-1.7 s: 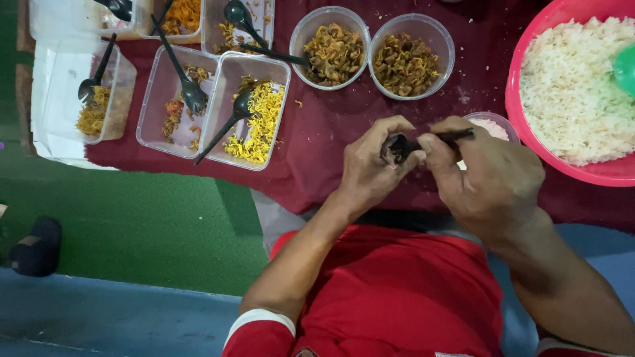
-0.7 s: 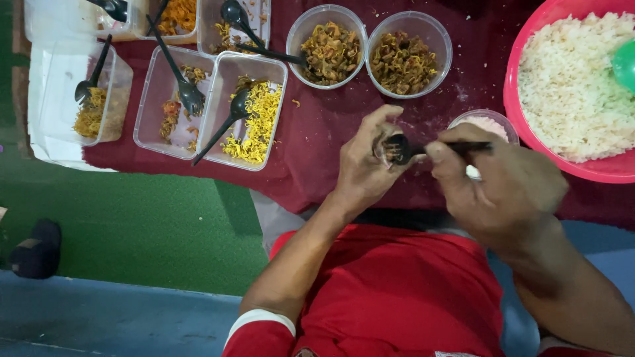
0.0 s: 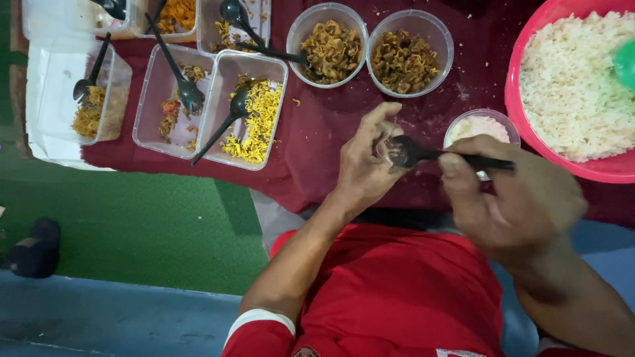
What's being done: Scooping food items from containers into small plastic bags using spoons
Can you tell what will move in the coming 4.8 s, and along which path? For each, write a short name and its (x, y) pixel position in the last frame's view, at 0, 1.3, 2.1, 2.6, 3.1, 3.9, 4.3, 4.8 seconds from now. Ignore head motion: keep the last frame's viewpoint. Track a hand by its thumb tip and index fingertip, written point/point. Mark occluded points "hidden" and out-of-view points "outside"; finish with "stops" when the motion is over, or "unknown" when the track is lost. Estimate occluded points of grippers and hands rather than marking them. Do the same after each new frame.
black plastic spork: (446, 157) (477, 159) (443, 173) (458, 168) (481, 70) (416, 55) (426, 59) (438, 55)
small clear plastic bag: (390, 150) (389, 148) (384, 151) (389, 153) (378, 145) stops
left hand: (409, 153)/(395, 110) (426, 156)/(404, 113) (428, 157)/(387, 110) (431, 164)/(402, 116) (412, 145)/(386, 108) (407, 141)/(386, 109) (407, 137)/(375, 97) (411, 139)/(375, 93)
right hand: (451, 153)/(457, 148) (503, 173)/(506, 166) (456, 183)/(454, 166) (473, 174)/(479, 162) (498, 65)/(495, 64) (429, 50)/(423, 46) (440, 45)/(435, 44) (461, 33)/(448, 50)

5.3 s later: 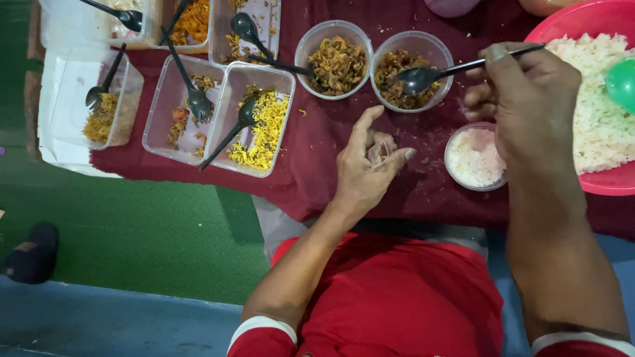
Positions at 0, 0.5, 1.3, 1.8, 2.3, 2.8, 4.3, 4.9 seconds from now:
black plastic spork: (464, 66) (470, 127) (432, 171) (430, 176) (460, 93) (445, 92) (432, 82) (445, 75)
left hand: (411, 151)/(380, 109) (400, 151)/(388, 130) (404, 157)/(390, 130) (407, 158)/(391, 130) (411, 154)/(391, 129) (410, 152)/(391, 124) (413, 150)/(382, 104) (414, 153)/(381, 104)
right hand: (491, 45)/(484, 58) (502, 106)/(491, 114) (439, 181)/(441, 166) (439, 189)/(442, 174) (476, 96)/(475, 87) (458, 95)/(456, 83) (441, 82)/(440, 71) (460, 62)/(453, 64)

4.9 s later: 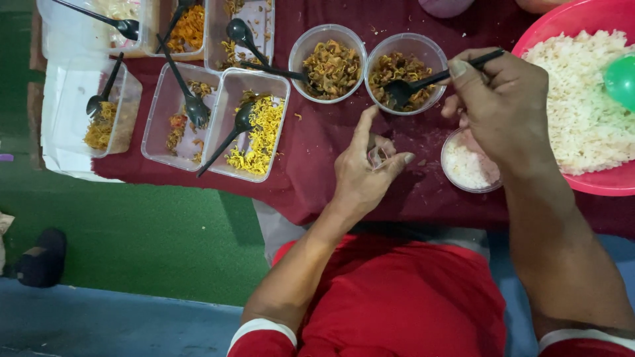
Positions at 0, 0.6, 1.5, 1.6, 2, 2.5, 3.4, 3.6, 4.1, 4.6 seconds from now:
black plastic spork: (439, 76) (445, 64) (492, 61) (495, 60) (500, 62) (501, 83) (443, 133) (441, 133) (431, 145) (416, 151)
left hand: (410, 155)/(375, 107) (408, 155)/(377, 111) (407, 155)/(385, 116) (409, 155)/(386, 117) (408, 155)/(387, 116) (412, 160)/(386, 115) (416, 164)/(383, 114) (416, 165)/(385, 115) (415, 165)/(385, 115) (420, 171)/(389, 118)
right hand: (453, 64)/(446, 66) (469, 43)/(460, 62) (525, 38)/(510, 54) (528, 36)/(517, 60) (533, 39)/(517, 59) (538, 63)/(522, 73) (463, 112)/(456, 121) (457, 119)/(453, 126) (438, 135)/(443, 133) (423, 143)/(431, 135)

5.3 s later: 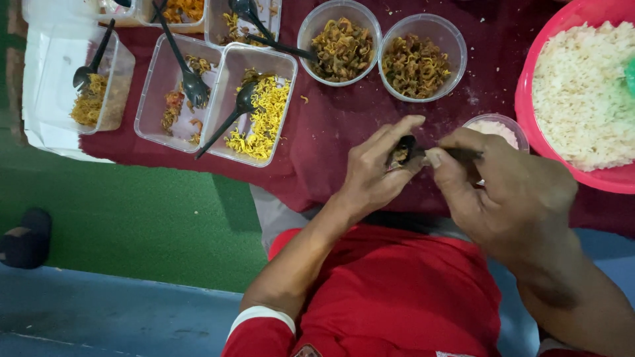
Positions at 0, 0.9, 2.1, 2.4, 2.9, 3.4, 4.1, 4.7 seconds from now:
black plastic spork: (433, 152) (438, 143) (447, 139) (451, 133) (460, 132) (483, 120) (450, 52) (450, 65)
small clear plastic bag: (398, 156) (397, 153) (394, 159) (389, 160) (389, 162) (386, 163) stops
left hand: (424, 156)/(419, 119) (426, 153)/(415, 113) (433, 170)/(407, 121) (428, 159)/(393, 155) (432, 163)/(394, 165) (414, 152)/(395, 163) (426, 153)/(393, 162) (420, 152)/(396, 154)
right hand: (438, 151)/(449, 138) (444, 138)/(455, 132) (459, 128)/(458, 126) (461, 120)/(456, 123) (468, 118)/(467, 122) (501, 98)/(495, 103) (477, 20)/(477, 12) (422, 152)/(435, 138)

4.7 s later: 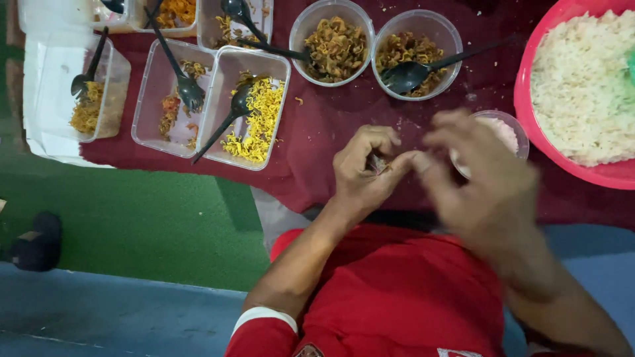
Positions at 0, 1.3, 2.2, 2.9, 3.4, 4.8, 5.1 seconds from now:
small clear plastic bag: (377, 164) (381, 164) (395, 145) (403, 147) (402, 148) (406, 145) (400, 142)
left hand: (414, 154)/(389, 157) (394, 166)/(373, 134) (380, 152)/(381, 138) (390, 155)/(388, 145) (390, 155)/(389, 150) (389, 155)/(394, 154) (387, 158)/(388, 155)
right hand: (414, 155)/(427, 140) (393, 174)/(389, 171) (416, 161)/(396, 156) (422, 154)/(406, 155) (414, 156)/(401, 158) (421, 153)/(408, 153) (428, 149)/(408, 153)

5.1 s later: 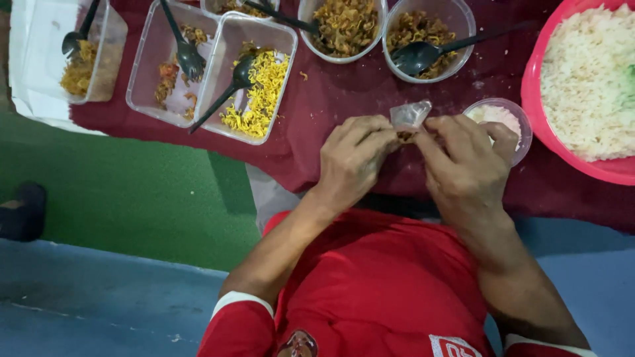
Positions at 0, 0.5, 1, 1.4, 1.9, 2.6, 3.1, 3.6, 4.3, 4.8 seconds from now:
small clear plastic bag: (408, 122) (406, 125) (406, 134) (407, 141) (408, 143) (408, 138) (414, 143) (410, 145) (410, 137) (415, 139)
left hand: (394, 138)/(395, 135) (388, 133)/(387, 133) (394, 137)/(392, 137) (399, 140)/(398, 142) (401, 142)/(400, 146) (397, 156)/(378, 97) (418, 162)/(413, 121) (400, 141)/(409, 128) (406, 159)/(384, 102) (404, 153)/(399, 110)
right hand: (437, 130)/(415, 134) (414, 135)/(420, 119) (425, 133)/(430, 118) (419, 141)/(414, 121) (424, 141)/(424, 134) (432, 131)/(429, 130) (438, 131)/(429, 135) (425, 138)/(418, 138) (427, 133)/(420, 131) (440, 139)/(435, 133)

